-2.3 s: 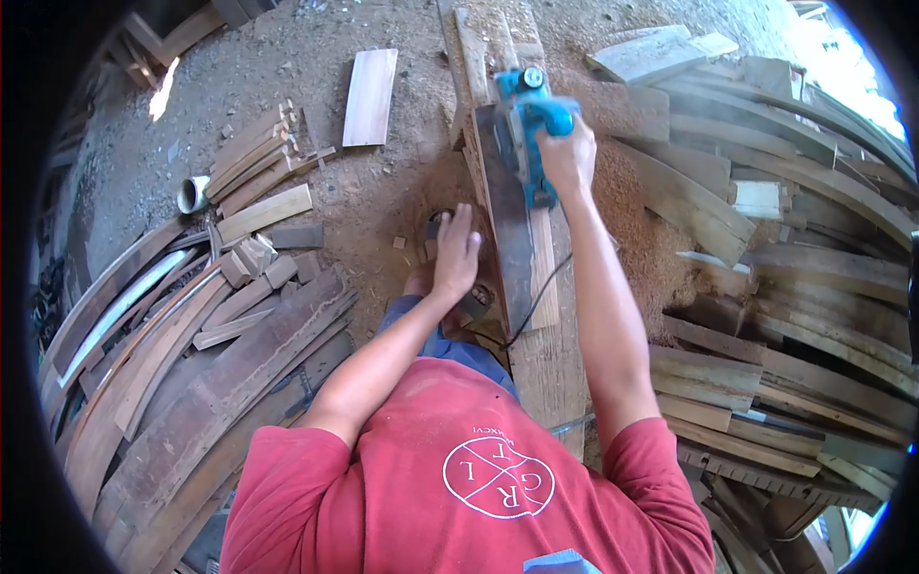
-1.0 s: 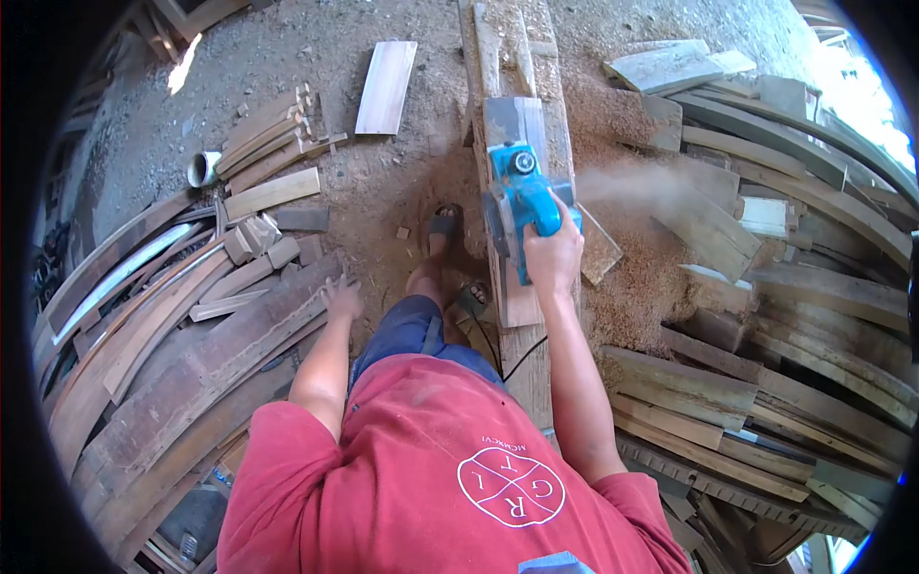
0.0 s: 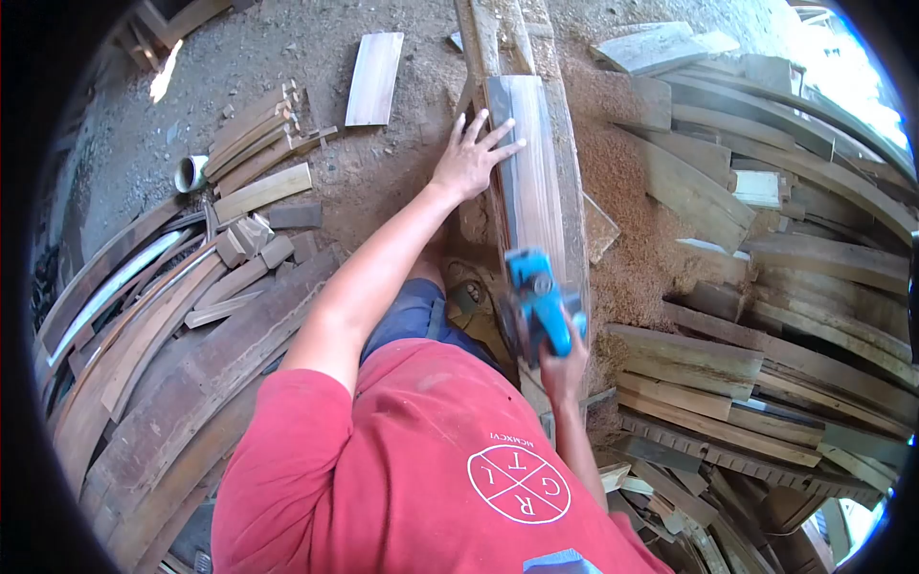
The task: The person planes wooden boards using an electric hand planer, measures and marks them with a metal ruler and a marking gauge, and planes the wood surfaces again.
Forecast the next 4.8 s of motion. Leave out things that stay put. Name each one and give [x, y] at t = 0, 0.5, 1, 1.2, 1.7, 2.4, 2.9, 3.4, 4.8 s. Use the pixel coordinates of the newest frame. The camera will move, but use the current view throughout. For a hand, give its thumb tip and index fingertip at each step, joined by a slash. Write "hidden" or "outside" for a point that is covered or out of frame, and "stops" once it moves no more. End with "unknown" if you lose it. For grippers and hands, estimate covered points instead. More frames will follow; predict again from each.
blue electric hand planer: [540, 304] [525, 246] [510, 137] [503, 89] [530, 176] [521, 236] [489, 84] [553, 243] [569, 346]
wooden board with a grooved edge: [528, 179] [510, 173] [510, 173] [510, 173] [510, 173] [510, 173] [510, 173] [510, 173] [550, 227]
metal L-shaped square ruler: [599, 397] [599, 397] [599, 397] [599, 397] [599, 397] [599, 397] [599, 397] [599, 397] [588, 414]
left hand: [482, 155]/[523, 143] [409, 175]/[422, 142] [345, 297]/[342, 282] [353, 250]/[352, 235] [387, 183]/[397, 166] [364, 269]/[367, 256] [355, 235]/[357, 226] [390, 196]/[391, 181] [509, 223]/[490, 185]
right hand: [545, 335]/[563, 305] [533, 271]/[550, 234] [523, 145]/[532, 119] [514, 84]/[523, 69] [529, 184]/[547, 177] [528, 265]/[544, 228] [503, 82]/[514, 67] [558, 270]/[570, 257] [553, 404]/[556, 417]

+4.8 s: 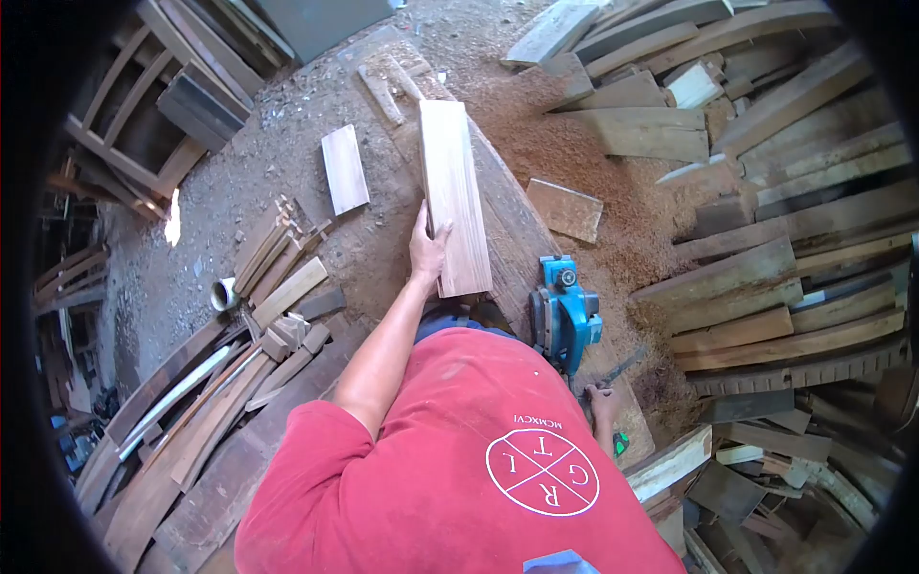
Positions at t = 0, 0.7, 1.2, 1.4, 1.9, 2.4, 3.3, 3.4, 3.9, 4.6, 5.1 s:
blue electric hand planer: [566, 316] [566, 316] [566, 316] [566, 316] [566, 316] [566, 316] [566, 316] [566, 316] [565, 310] [500, 257] [480, 211]
wooden board with a grooved edge: [454, 198] [485, 189] [491, 195] [493, 201] [472, 210] [448, 211] [439, 168] [431, 143] [443, 158] [441, 152] [439, 146]
metal L-shaped square ruler: [615, 373] [543, 224] [546, 231] [548, 237] [660, 258] [623, 357] hidden hidden hidden hidden hidden
left hand: [450, 221]/[425, 200] [445, 239]/[428, 188] [437, 252]/[419, 197] [440, 254]/[423, 198] [430, 234]/[433, 199] [438, 230]/[459, 220] [389, 264]/[388, 258] [374, 277]/[373, 271] [449, 278]/[427, 247] [480, 251]/[455, 204] [470, 248]/[457, 209]
right hand: [588, 383]/[598, 396] [594, 229]/[598, 246] [598, 230]/[603, 245] [601, 234]/[604, 250] [669, 287]/[660, 303] [626, 364]/[649, 362] [473, 236]/[485, 203] [459, 205]/[472, 173] [561, 329]/[590, 312] [511, 270]/[523, 232] [490, 223]/[491, 184]

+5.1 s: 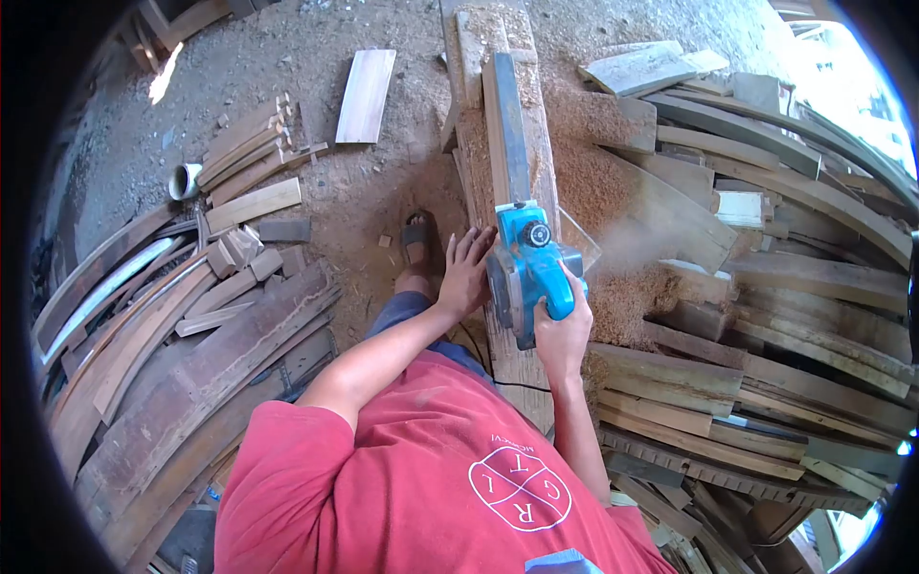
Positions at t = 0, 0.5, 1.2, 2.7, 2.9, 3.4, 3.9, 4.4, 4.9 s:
blue electric hand planer: [533, 271] [523, 181] [499, 48] [532, 368] stops
wooden board with a grooved edge: [508, 158] [510, 170] [510, 170] [510, 170] [510, 170] [514, 161] [538, 172] [530, 154] [500, 135]
wooden marking gauge: [309, 151] [309, 151] [309, 151] [309, 151] [309, 151] [309, 151] [309, 151] [318, 145] [327, 157]
left hand: [489, 278]/[497, 238] [483, 348]/[512, 347] [458, 272]/[490, 266] [373, 269]/[373, 252] [322, 307]/[318, 298] [316, 276]/[319, 276] [321, 163]/[323, 161] [315, 159]/[317, 157] [321, 190]/[327, 182]
right hand: [544, 300]/[563, 262] [536, 195]/[552, 159] [514, 26]/[530, 23] [553, 361]/[570, 350] [538, 294]/[559, 273] [502, 158]/[532, 122] [510, 163]/[559, 145] [499, 158]/[542, 135] [492, 155]/[537, 121]

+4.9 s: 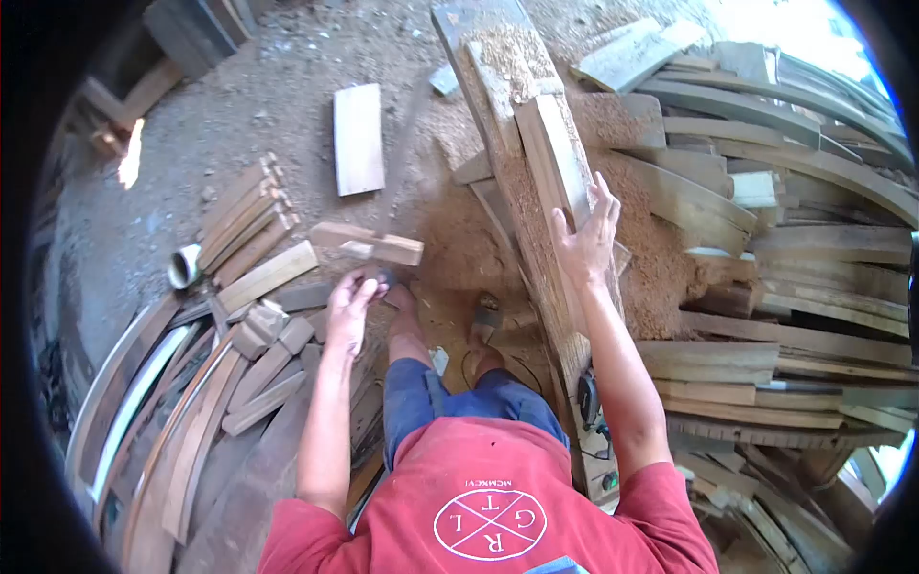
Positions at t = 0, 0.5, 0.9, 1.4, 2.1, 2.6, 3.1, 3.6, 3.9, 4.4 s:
wooden board with a grooved edge: [560, 194] [616, 271] [574, 232] [578, 241] [580, 253] [581, 237] [580, 222] [577, 213] [581, 217] [594, 210]
wooden marking gauge: [369, 244] [645, 368] [628, 318] [610, 258] [618, 307] [606, 244] [586, 173] [554, 96] [572, 85] [688, 317]
left hand: [371, 281]/[372, 268] [603, 388]/[606, 374] [570, 325]/[567, 284] [571, 340]/[570, 288] [566, 337]/[567, 288] [595, 322]/[569, 272] [601, 315]/[564, 259] [601, 311]/[560, 255] [603, 306]/[559, 250] [628, 198]/[587, 151]
right hand: [557, 219]/[600, 178] [624, 387]/[643, 337] [612, 336]/[621, 305] [597, 276]/[603, 243] [604, 324]/[612, 288] [591, 265]/[600, 230] [570, 190]/[581, 166] [543, 112]/[559, 92] [559, 95]/[567, 82] [683, 319]/[678, 302]

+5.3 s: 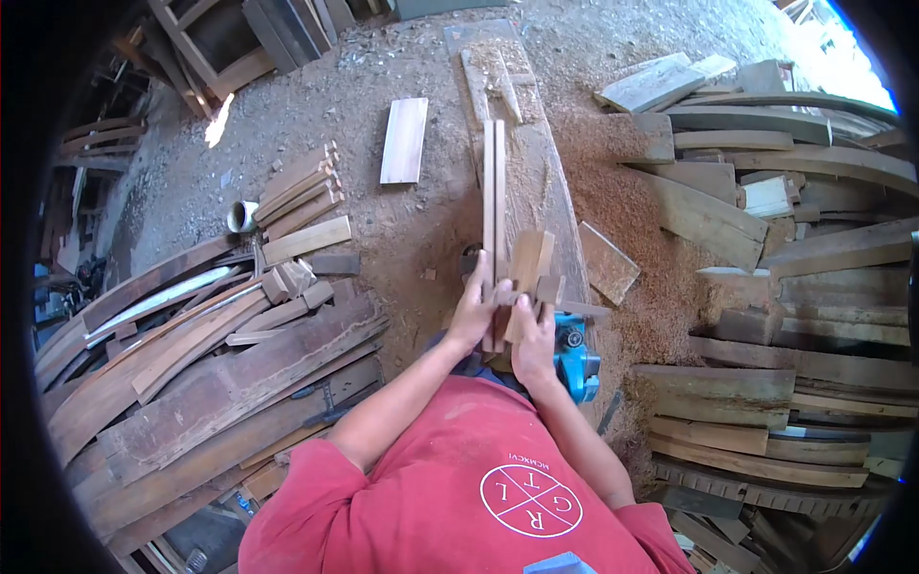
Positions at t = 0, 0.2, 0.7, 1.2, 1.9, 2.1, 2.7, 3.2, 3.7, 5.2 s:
wooden board with a grooved edge: [494, 230] [504, 221] [516, 176] [521, 178] [524, 189] [524, 182] [517, 172] [514, 160] [517, 157] [521, 183]
wooden marking gauge: [533, 287] [554, 291] [594, 286] [569, 263] [552, 202] [563, 250] [537, 139] [518, 88] [518, 83] [570, 540]
left hand: [506, 282]/[483, 252] [514, 260]/[476, 234] [540, 195]/[501, 166] [512, 195]/[506, 173] [521, 210]/[509, 184] [518, 211]/[508, 184] [546, 214]/[509, 175] [547, 224]/[502, 169] [550, 228]/[506, 175] [485, 249]/[483, 215]
right hand: [523, 299]/[528, 284] [541, 303]/[547, 288] [577, 298]/[586, 285] [556, 280]/[572, 260] [537, 215]/[555, 194] [547, 256]/[565, 233] [519, 151]/[535, 136] [501, 99]/[519, 91] [501, 93]/[519, 88] [557, 528]/[574, 532]

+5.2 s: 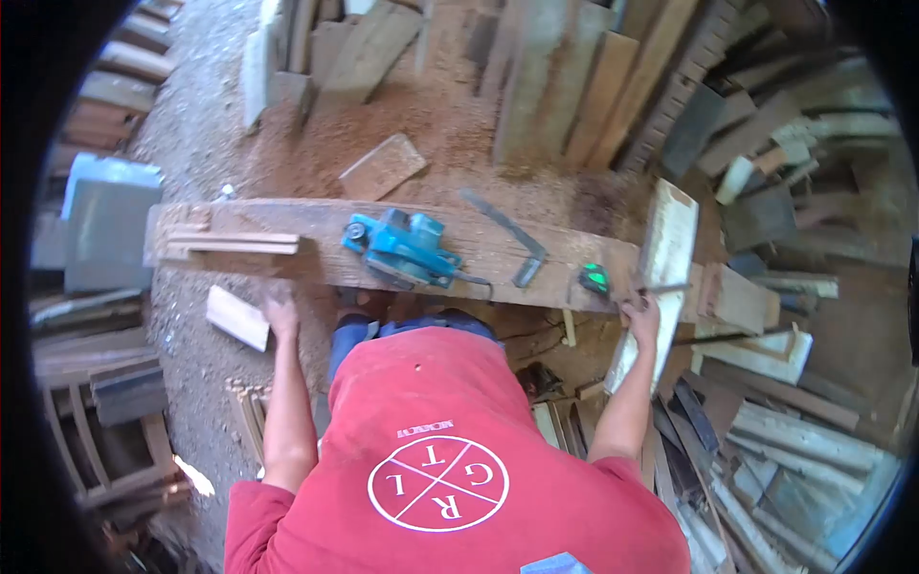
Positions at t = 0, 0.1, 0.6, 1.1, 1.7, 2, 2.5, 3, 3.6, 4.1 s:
blue electric hand planer: [404, 248] [404, 248] [404, 248] [404, 248] [404, 248] [404, 248] [404, 248] [404, 248] [387, 245] [418, 235]
wooden board with a grooved edge: [233, 244] [233, 244] [233, 244] [229, 246] [192, 252] [184, 253] [182, 256] [217, 245] [254, 252] [285, 238]
left hand: [287, 288]/[262, 280] [292, 298]/[266, 289] [295, 338]/[272, 336] [293, 349]/[284, 347] [169, 267]/[195, 234] [164, 266]/[189, 233] [152, 261]/[172, 236] [167, 258]/[186, 236] [202, 258]/[223, 266] [272, 247]/[250, 269]
right hand: [625, 305]/[640, 287] [624, 305]/[640, 288] [510, 205]/[524, 173] [275, 256]/[267, 226] [163, 299]/[149, 250] [142, 310]/[135, 261] [139, 300]/[136, 262] [203, 282]/[195, 245] [377, 252]/[395, 231] [414, 262]/[427, 238]

